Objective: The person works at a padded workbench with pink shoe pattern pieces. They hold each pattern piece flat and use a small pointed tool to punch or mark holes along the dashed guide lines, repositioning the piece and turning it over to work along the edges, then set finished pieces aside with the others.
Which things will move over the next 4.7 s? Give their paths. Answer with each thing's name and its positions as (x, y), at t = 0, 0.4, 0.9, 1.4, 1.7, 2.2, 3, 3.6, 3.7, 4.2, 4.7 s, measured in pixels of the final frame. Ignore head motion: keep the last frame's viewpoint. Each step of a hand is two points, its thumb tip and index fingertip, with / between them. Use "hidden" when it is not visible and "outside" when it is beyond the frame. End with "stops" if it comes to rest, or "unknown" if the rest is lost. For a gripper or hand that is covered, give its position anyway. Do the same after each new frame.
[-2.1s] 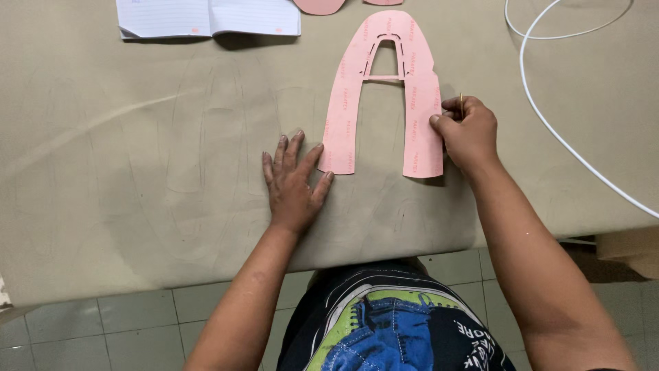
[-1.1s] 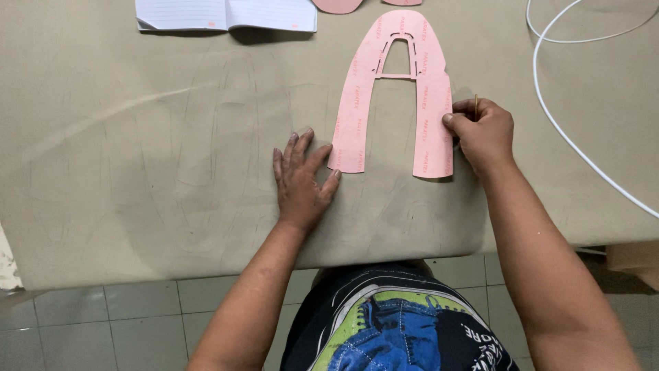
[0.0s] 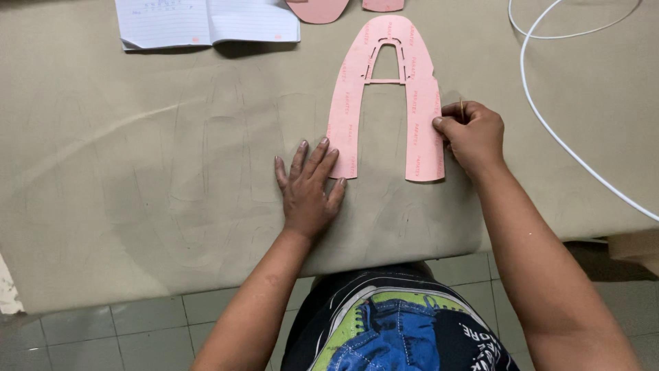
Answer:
left hand: (342, 183)/(334, 152) (344, 185)/(342, 157) (346, 186)/(336, 156) (346, 181)/(335, 153) (342, 180)/(333, 152) (304, 178)/(298, 150) (357, 175)/(338, 145) stops
right hand: (438, 120)/(442, 115) (425, 147)/(427, 132) (437, 189)/(447, 170) (437, 181)/(449, 164) (433, 182)/(447, 161) stops

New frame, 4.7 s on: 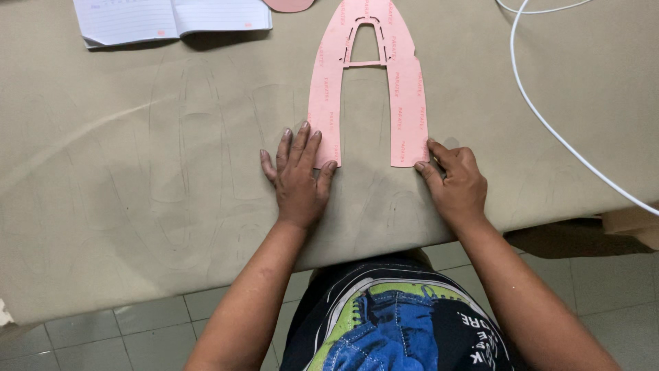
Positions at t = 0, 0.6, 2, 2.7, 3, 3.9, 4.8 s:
left hand: (334, 165)/(317, 136) (297, 160)/(299, 131) (403, 105)/(353, 60) (362, 102)/(327, 58) (372, 102)/(330, 58) (382, 101)/(331, 53) (383, 97)/(332, 53)
right hand: (417, 166)/(429, 144) (416, 167)/(428, 146) (429, 108)/(439, 87) (275, 125)/(278, 124) (275, 139)/(274, 134) (291, 19)/(296, 21) outside

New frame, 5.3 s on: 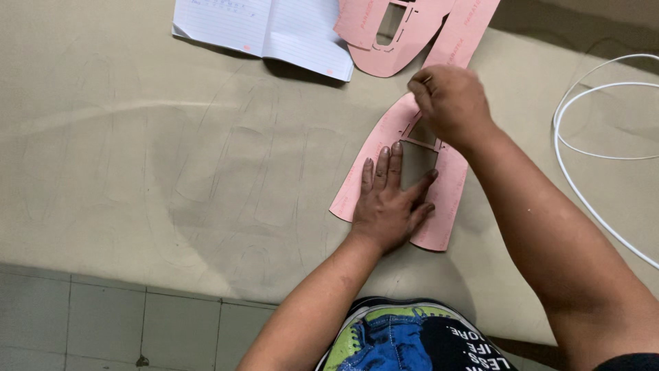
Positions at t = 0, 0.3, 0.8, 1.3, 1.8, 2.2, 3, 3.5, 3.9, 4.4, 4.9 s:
thin brass pointed marking tool: hidden (442, 70) (464, 69) (481, 88) (493, 129) (491, 169) (483, 211) (469, 272) (462, 273) (448, 274) (433, 265)
left hand: (432, 207)/(435, 170) (431, 208)/(433, 171) (429, 206)/(432, 170) (432, 204)/(436, 169) (436, 209)/(439, 175) (437, 213)/(440, 179) (436, 223)/(439, 181) stops
right hand: (410, 81)/(415, 82) (431, 67)/(434, 68) (449, 67)/(454, 67) (472, 86)/(476, 85) (485, 129)/(487, 126) (485, 165)/(485, 164) (477, 212)/(477, 207) (463, 267)/(461, 263) (456, 270)/(456, 266) (441, 270)/(441, 265) (427, 263)/(428, 258)

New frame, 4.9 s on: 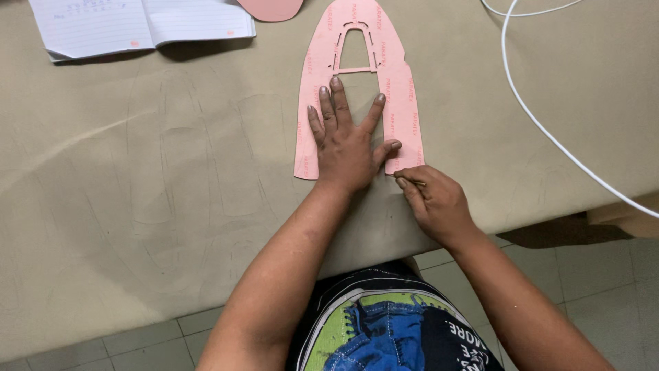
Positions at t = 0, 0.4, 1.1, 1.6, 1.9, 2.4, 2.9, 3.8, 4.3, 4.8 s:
thin brass pointed marking tool: (410, 181) (398, 157) (395, 117) (388, 73) (389, 72) (392, 63) (382, 50) outside (347, 36) (344, 64)
left hand: (398, 144)/(382, 95) (389, 135)/(381, 96) (312, 117)/(319, 90) (306, 109)/(317, 76) stops
right hand: (403, 181)/(402, 177) (392, 162)/(394, 157) (388, 119)/(392, 117) (381, 76)/(386, 76) (384, 71)/(387, 74) (388, 63)/(383, 63) (375, 45)/(378, 48) outside (339, 35)/(341, 34) (342, 61)/(344, 61)

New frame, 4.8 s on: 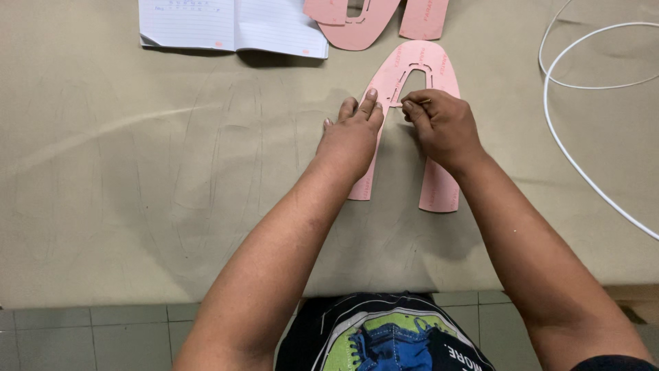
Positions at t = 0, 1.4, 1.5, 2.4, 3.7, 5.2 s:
thin brass pointed marking tool: (409, 104) (394, 121) (386, 151) (375, 208) (436, 108) (402, 89)
left hand: (360, 137)/(378, 104) (346, 165)/(375, 109) (347, 164)/(374, 108) (347, 177)/(374, 108) (349, 172)/(380, 100) (361, 141)/(378, 100)
right hand: (408, 102)/(409, 101) (390, 124)/(389, 119) (383, 154)/(382, 148) (371, 212)/(369, 207) (429, 106)/(427, 104) (396, 91)/(399, 88)

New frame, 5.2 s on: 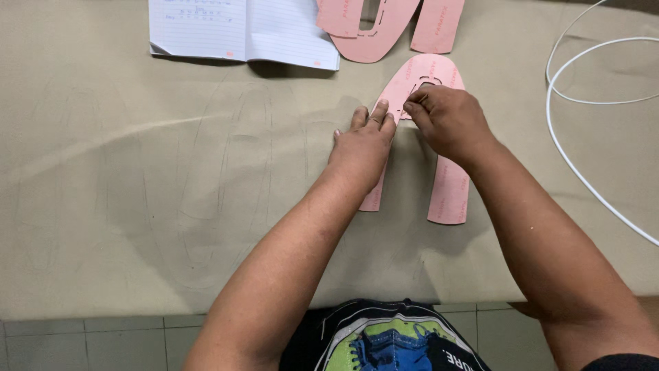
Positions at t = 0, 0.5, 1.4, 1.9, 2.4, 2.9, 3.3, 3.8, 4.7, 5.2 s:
thin brass pointed marking tool: (415, 104) (449, 67) (461, 59) (457, 62) (471, 60) (472, 70) (476, 75) (477, 86) (480, 115) (484, 113)
left hand: (373, 155)/(390, 114) (373, 153)/(396, 107) (378, 148)/(404, 106) (376, 149)/(406, 106) (377, 149)/(404, 105) (376, 154)/(406, 107) (378, 150)/(407, 104) (375, 160)/(410, 106) (370, 186)/(413, 108) (370, 182)/(412, 108)
right hand: (409, 106)/(411, 103) (438, 64)/(437, 67) (451, 52)/(449, 55) (447, 52)/(452, 54) (464, 53)/(464, 57) (462, 65)/(464, 69) (471, 70)/(470, 74) (468, 85)/(470, 85) (473, 114)/(471, 115) (479, 111)/(477, 114)

